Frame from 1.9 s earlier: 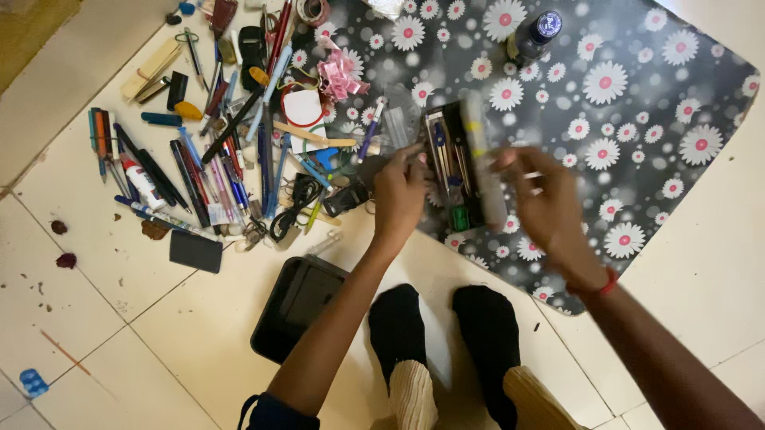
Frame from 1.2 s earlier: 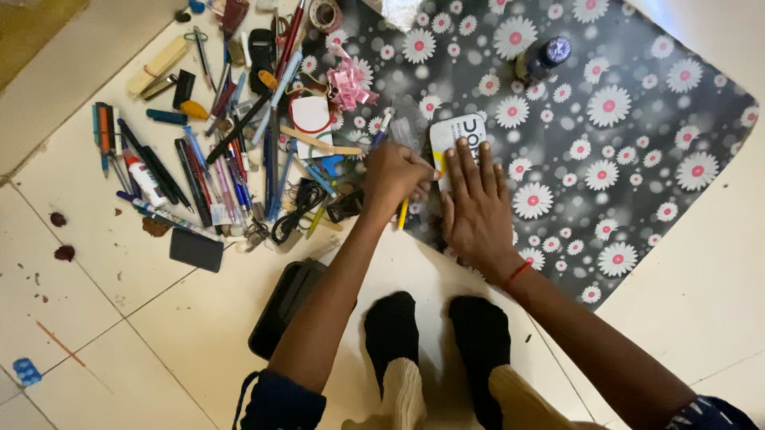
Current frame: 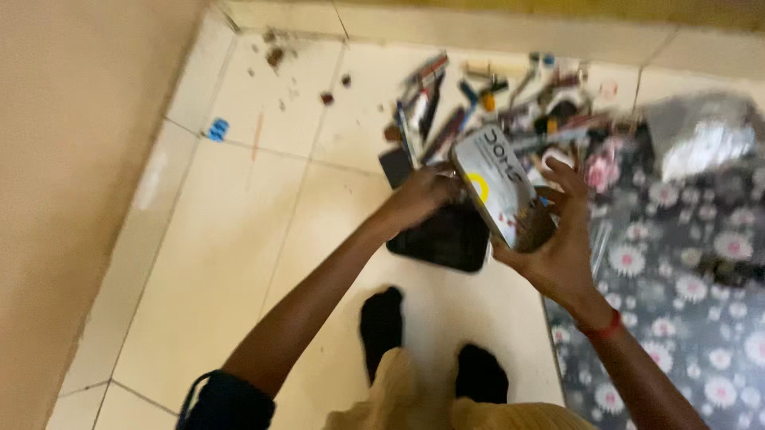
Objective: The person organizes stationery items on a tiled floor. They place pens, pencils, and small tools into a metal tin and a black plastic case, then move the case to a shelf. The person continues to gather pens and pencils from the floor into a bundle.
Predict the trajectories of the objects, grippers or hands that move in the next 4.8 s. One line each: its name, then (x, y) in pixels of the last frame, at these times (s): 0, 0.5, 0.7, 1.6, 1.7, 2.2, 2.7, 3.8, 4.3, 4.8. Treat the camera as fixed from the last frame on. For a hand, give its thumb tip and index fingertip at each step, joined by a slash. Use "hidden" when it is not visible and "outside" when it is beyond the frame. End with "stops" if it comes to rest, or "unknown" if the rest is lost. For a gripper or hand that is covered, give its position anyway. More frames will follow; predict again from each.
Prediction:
DOMS metal geometry tin: (502, 189) (363, 9) outside hidden hidden outside outside outside outside outside
left hand: (463, 195)/(464, 172) outside/(265, 1) outside outside outside outside outside outside outside outside
right hand: (490, 243)/(547, 169) (420, 43)/outside outside unknown

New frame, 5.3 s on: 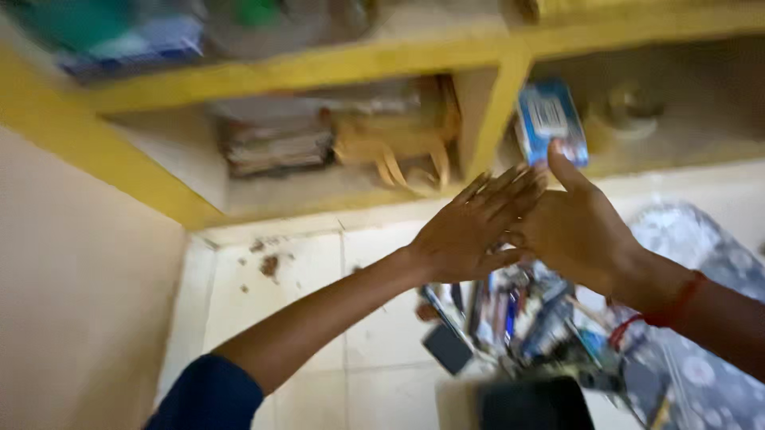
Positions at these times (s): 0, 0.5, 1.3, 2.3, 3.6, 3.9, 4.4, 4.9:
black plastic container: (532, 406) (497, 393) (672, 406) outside outside outside outside outside
dark bottle with purple cap: hidden (714, 288) (714, 288) (714, 288) outside outside outside outside
clear plastic ruler: hidden (625, 324) hidden hidden hidden hidden outside outside
left hand: (530, 257)/(542, 188) (482, 364)/(480, 352) (528, 340)/(518, 312) (653, 411)/(629, 381) outside outside outside/(756, 426) outside
right hand: (552, 153)/(476, 191) (529, 313)/(516, 304) outside/(740, 428) outside outside outside outside outside

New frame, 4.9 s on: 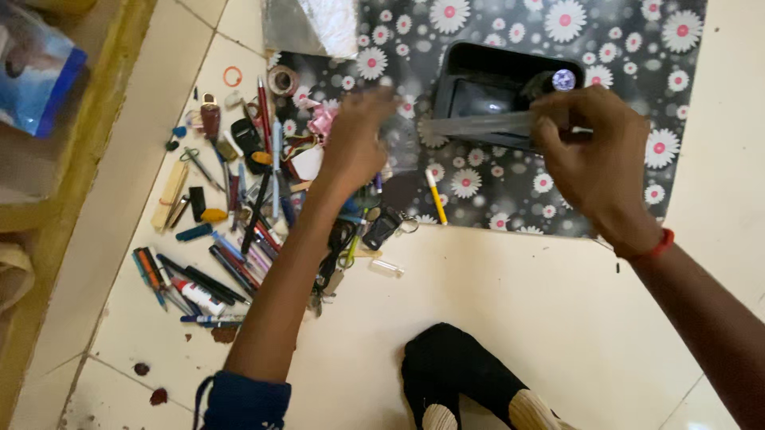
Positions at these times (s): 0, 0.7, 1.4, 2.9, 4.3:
clear plastic ruler: (490, 123) (515, 123) (472, 151) (534, 194) (660, 122)
clear plastic protractor: (403, 146) (408, 142) (413, 138) (401, 157) (538, 104)
left hand: (380, 135)/(399, 100) (400, 132)/(420, 121) (396, 131)/(412, 106) (401, 177)/(402, 144) (494, 95)/(499, 81)
right hand: (546, 117)/(542, 106) (543, 137)/(550, 136) (459, 157)/(456, 144) (454, 228)/(455, 188) (561, 112)/(568, 115)

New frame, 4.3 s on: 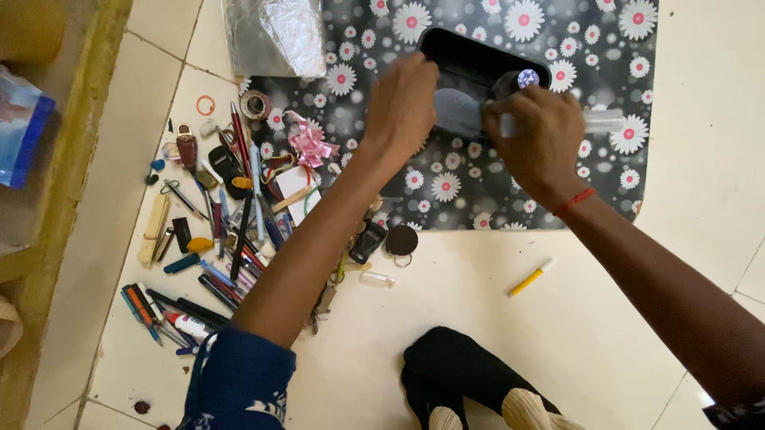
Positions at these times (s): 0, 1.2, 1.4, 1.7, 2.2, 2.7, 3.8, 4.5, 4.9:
clear plastic ruler: (568, 123) (448, 67) (433, 73) (477, 106) stops
clear plastic protractor: (458, 112) (519, 182) stops
small white printed card: (298, 191) (298, 191) (298, 191) (298, 191) (298, 191) (298, 191) (298, 191) (361, 225) (370, 179)
yellow sketch pen with white cap: (531, 278) (531, 278) (531, 278) (531, 278) (483, 248) (437, 218) (430, 235) stops
left hand: (424, 104)/(427, 90) (420, 112)/(433, 100) (427, 113)/(407, 83) (418, 112)/(395, 77) (379, 135)/(368, 117) (462, 288)/(452, 265) (406, 253)/(403, 243) (346, 269)/(325, 254) (336, 257)/(327, 244)
right hand: (488, 115)/(496, 117) (457, 13)/(464, 32) (453, 15)/(459, 30) (469, 66)/(473, 63) (521, 262)/(514, 258) (455, 213)/(449, 198) (472, 212)/(462, 189) (347, 213)/(355, 192) (386, 189)/(380, 174)

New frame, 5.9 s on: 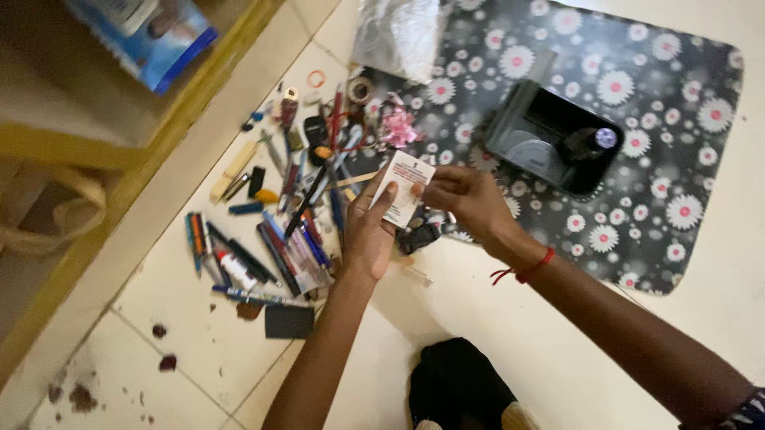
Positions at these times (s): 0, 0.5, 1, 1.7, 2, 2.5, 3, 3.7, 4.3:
small white printed card: (403, 189) (551, 131) (522, 131) (501, 116) (492, 126) stops
small tape roll: (360, 91) (360, 91) (360, 91) (360, 91) (360, 91) (377, 135) (400, 191) (534, 160) (522, 163)
yellow sketch pen with white cap: (446, 193) (446, 193) (446, 193) (446, 193) (446, 193) (446, 193) (446, 193) (446, 193) (427, 179)
left hand: (394, 188)/(399, 167) (495, 172)/(510, 152) (500, 168)/(507, 159) (487, 166)/(493, 166) (399, 159)/(398, 148) (358, 157)/(358, 138) (414, 199)/(404, 176) (489, 251)/(482, 248) (368, 208)/(361, 199)
right hand: (423, 190)/(421, 181) (562, 110)/(561, 103) (530, 122)/(536, 122) (526, 121)/(517, 125) (416, 125)/(388, 105) (393, 139)/(386, 124) (422, 184)/(411, 182) (541, 150)/(542, 155) (434, 192)/(433, 175)

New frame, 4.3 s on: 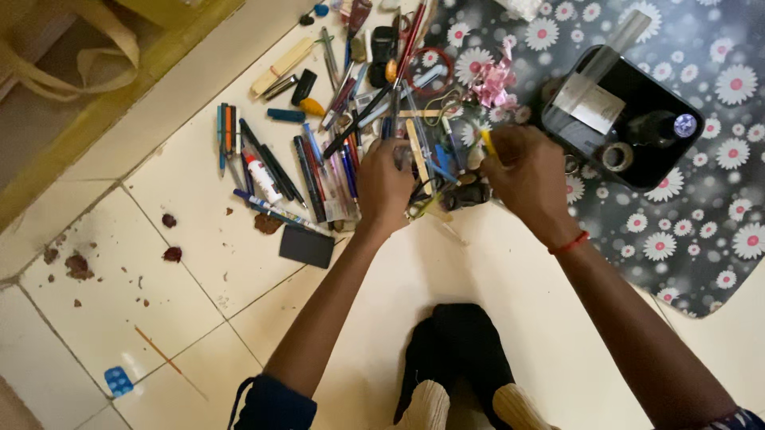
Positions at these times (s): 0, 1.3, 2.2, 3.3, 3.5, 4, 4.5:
yellow sketch pen with white cap: (488, 141) (409, 154) (381, 159) (346, 182) (332, 184) (316, 174) (345, 150)
purple sketch pen with white cap: hidden (415, 148) (386, 150) (353, 178) (336, 178) (317, 166) (347, 143)
blue sketch pen: (442, 173) hidden (387, 162) (356, 198) hidden hidden hidden
lime green sketch pen: (427, 204) (427, 204) (427, 204) (419, 146) (429, 122) (445, 134) (462, 146)
long black pen: (356, 123) (356, 123) (356, 123) (356, 123) (356, 123) (372, 145) hidden
left hand: (407, 153)/(403, 142) (414, 151)/(428, 138) (391, 150)/(406, 137) (364, 182)/(372, 171) (349, 185)/(358, 184) (344, 183)/(318, 173) (346, 164)/(344, 138)
right hand: (487, 158)/(492, 139) (427, 178)/(428, 161) (429, 190)/(429, 181) (426, 150)/(430, 142) (435, 134)/(430, 127) (388, 147)/(385, 147) (367, 163)/(362, 145)

